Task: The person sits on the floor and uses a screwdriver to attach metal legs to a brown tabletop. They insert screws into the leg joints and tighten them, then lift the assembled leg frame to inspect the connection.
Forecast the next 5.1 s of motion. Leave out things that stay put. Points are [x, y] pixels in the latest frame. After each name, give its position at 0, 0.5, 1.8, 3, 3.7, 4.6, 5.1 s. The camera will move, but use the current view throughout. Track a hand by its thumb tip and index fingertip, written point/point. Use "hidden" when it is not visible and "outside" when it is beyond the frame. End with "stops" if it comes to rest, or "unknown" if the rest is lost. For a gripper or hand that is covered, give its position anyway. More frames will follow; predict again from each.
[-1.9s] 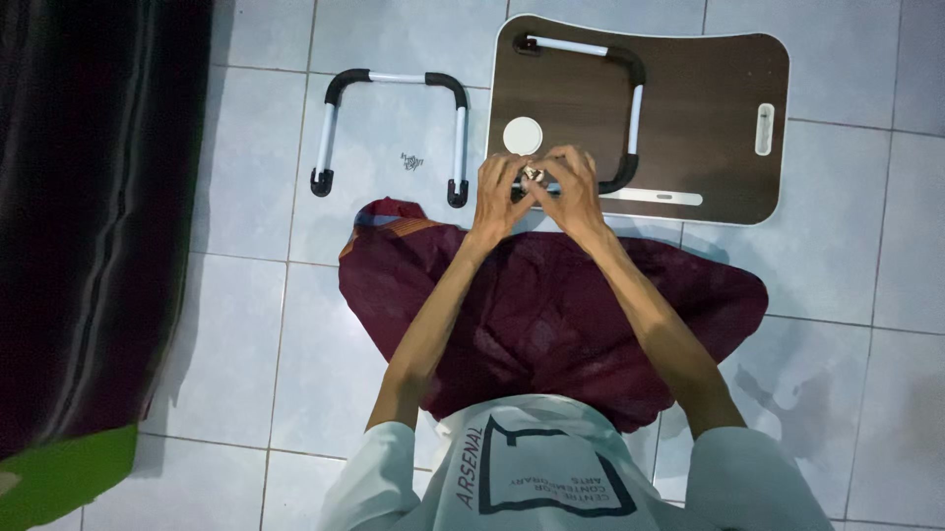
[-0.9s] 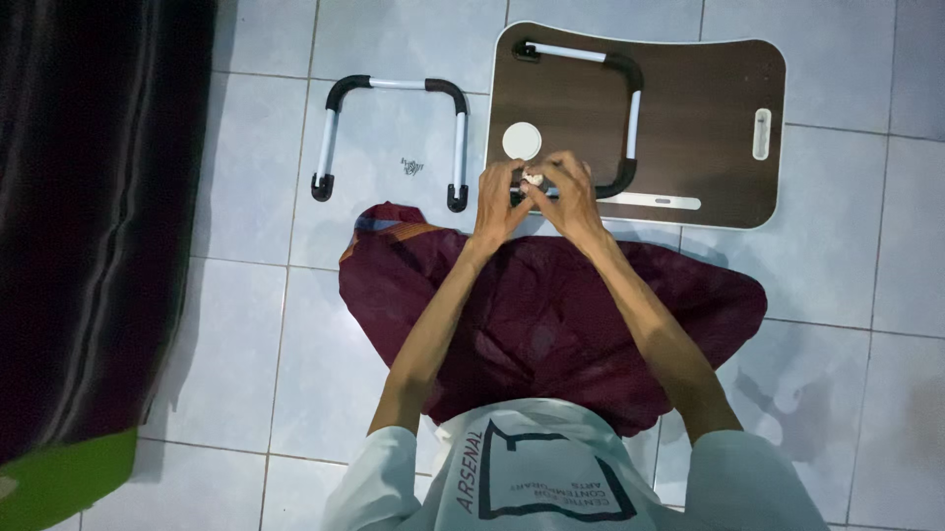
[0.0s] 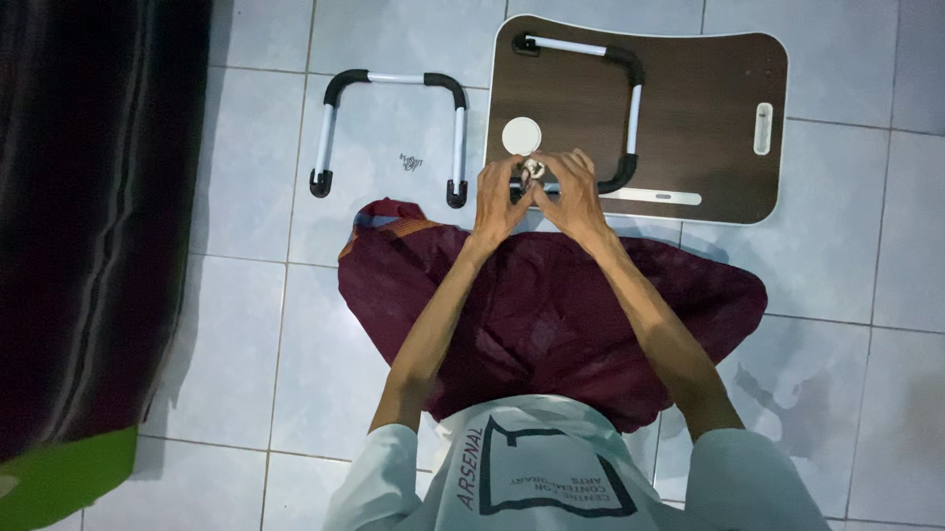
left hand: [536, 188]/[522, 155] [531, 189]/[522, 161] [534, 187]/[522, 156] [505, 226]/[514, 200] [507, 227]/[514, 189] [537, 189]/[534, 150] [534, 191]/[535, 151]

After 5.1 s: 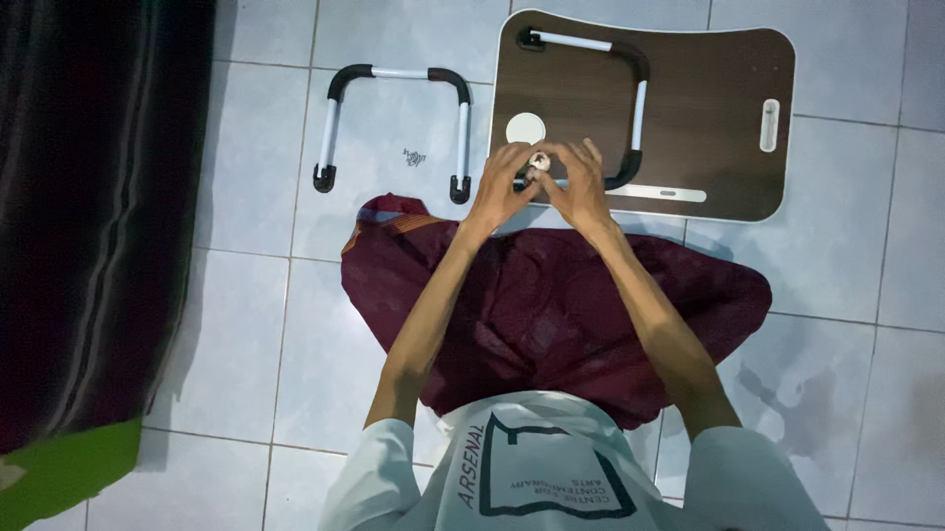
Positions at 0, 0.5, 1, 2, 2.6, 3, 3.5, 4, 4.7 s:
screwdriver with patterned handle: [537, 167] [539, 165] [539, 164] [531, 163] [532, 169] [521, 164] [519, 168] [517, 172] [521, 166]
left hand: [538, 184]/[538, 144] [540, 182]/[536, 144] [538, 182]/[534, 145] [535, 179]/[529, 143] [512, 212]/[509, 170] [509, 201]/[502, 180] [506, 201]/[501, 180] [511, 212]/[503, 181] [512, 213]/[507, 174]
right hand: [537, 174]/[540, 149] [539, 172]/[543, 145] [541, 172]/[542, 147] [532, 170]/[537, 145] [540, 174]/[529, 150] [514, 171]/[515, 149] [512, 198]/[513, 179] [505, 184]/[510, 158] [526, 171]/[515, 147]

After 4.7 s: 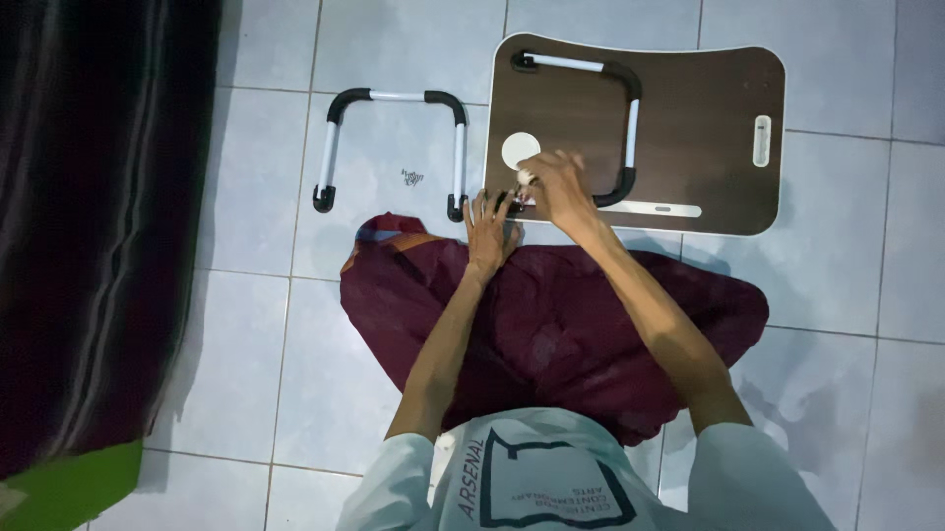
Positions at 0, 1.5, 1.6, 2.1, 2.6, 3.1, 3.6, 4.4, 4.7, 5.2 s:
screwdriver with patterned handle: [524, 184] [535, 197] [539, 188] [525, 211] [530, 206] [532, 192] [524, 197] [525, 200] [536, 193] [532, 195]
left hand: [516, 230]/[511, 192] [511, 219]/[510, 196] [512, 214]/[508, 193] stops
right hand: [529, 189]/[519, 166] [528, 205]/[529, 183] [536, 193]/[538, 169] [523, 226]/[517, 201] [529, 222]/[524, 197] [537, 204]/[535, 175] [531, 207]/[523, 189] [523, 210]/[521, 187] [536, 192]/[536, 171] [534, 201]/[531, 180]

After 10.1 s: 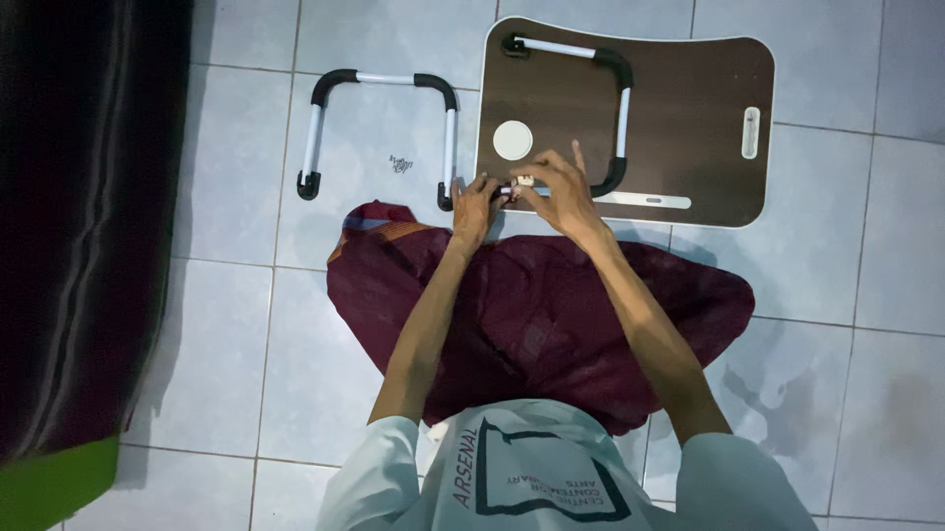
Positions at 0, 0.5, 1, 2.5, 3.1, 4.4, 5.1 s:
right hand: [518, 193]/[515, 175] [529, 180]/[521, 160] [531, 178]/[525, 154] [519, 190]/[516, 164] [527, 186]/[522, 161] [529, 177]/[532, 152] [528, 181]/[532, 150]

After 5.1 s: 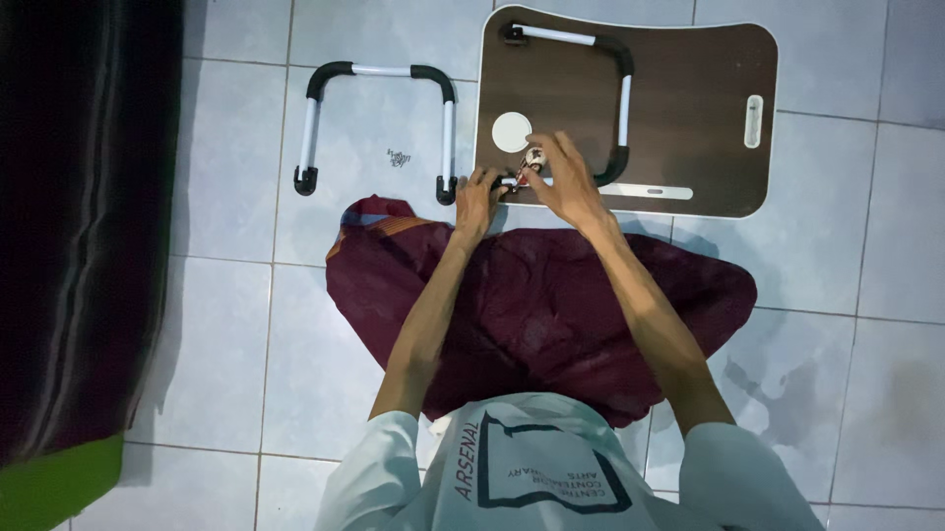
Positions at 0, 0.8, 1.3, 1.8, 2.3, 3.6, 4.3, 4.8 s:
screwdriver with patterned handle: [529, 167] [532, 168] [542, 168] [543, 170] [542, 179] [565, 160] stops
right hand: [528, 173]/[532, 141] [530, 169]/[532, 151] [542, 155]/[554, 129] [547, 181]/[547, 157] [562, 180]/[555, 168] [539, 183]/[527, 173] [534, 183]/[524, 176] [553, 182]/[536, 157]

